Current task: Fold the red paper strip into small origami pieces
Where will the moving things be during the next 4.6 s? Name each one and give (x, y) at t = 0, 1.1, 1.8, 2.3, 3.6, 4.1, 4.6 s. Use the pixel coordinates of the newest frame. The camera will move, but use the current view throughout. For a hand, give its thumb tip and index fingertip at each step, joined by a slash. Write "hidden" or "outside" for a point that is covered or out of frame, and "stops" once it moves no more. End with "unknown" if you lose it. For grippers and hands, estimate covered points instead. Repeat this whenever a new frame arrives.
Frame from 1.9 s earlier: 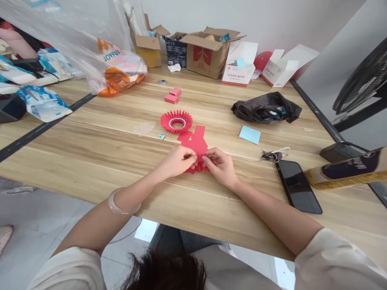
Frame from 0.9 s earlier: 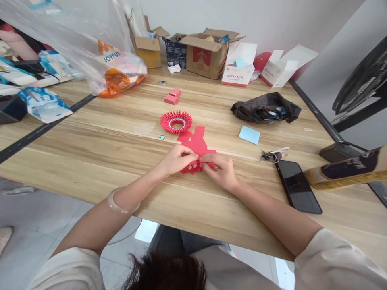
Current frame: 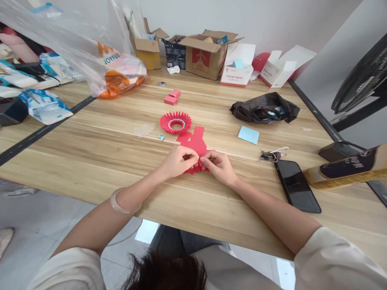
left hand: (198, 159)/(197, 167) (197, 156)/(196, 161) (198, 157)/(197, 164) (198, 158)/(199, 163) (197, 167)/(193, 168) (195, 159)/(196, 165) (198, 155)/(198, 160)
right hand: (201, 159)/(202, 165) (201, 159)/(200, 163) (201, 158)/(201, 161) (201, 158)/(202, 161) (199, 162)/(200, 165) (202, 158)/(202, 157) (198, 167)/(195, 167)

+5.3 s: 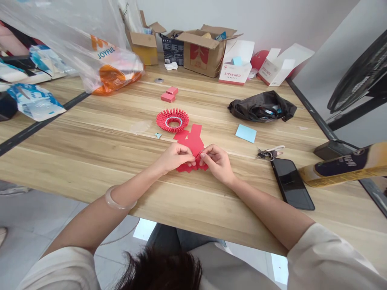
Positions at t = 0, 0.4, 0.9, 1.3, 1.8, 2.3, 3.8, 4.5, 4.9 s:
left hand: (196, 159)/(195, 164) (196, 160)/(196, 166) (200, 159)/(196, 168) (200, 159)/(195, 166) (199, 156)/(198, 159) (198, 157)/(198, 157) (198, 152)/(196, 156) (197, 151)/(195, 157) (199, 154)/(197, 156)

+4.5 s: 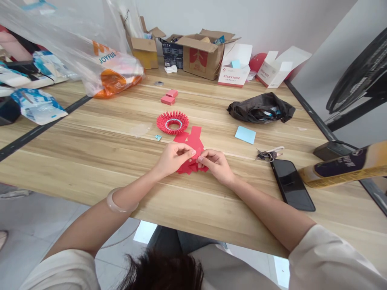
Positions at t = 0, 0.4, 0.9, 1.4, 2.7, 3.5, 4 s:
right hand: (198, 158)/(200, 163) (197, 158)/(200, 164) (200, 156)/(199, 158) (200, 156)/(200, 161) (202, 156)/(203, 159) (201, 156)/(203, 152) (201, 155)/(199, 161)

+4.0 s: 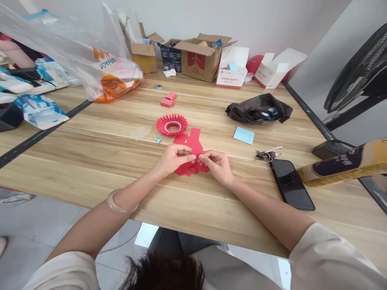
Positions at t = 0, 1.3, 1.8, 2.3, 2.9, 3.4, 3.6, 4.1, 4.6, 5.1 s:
left hand: (198, 158)/(194, 156) (197, 159)/(197, 154) (197, 160)/(198, 155) (197, 159)/(197, 157) (196, 160)/(197, 159) (195, 161)/(197, 162) (195, 161)/(197, 162) (196, 162)/(198, 162) (195, 163)/(199, 163) (194, 157)/(196, 157)
right hand: (200, 156)/(199, 162) (198, 160)/(200, 159) (198, 159)/(205, 159) (197, 160)/(206, 159) (201, 155)/(198, 156) (199, 160)/(198, 158) (199, 160)/(199, 159) (199, 160)/(200, 159) (199, 158)/(200, 159) (200, 156)/(199, 156)

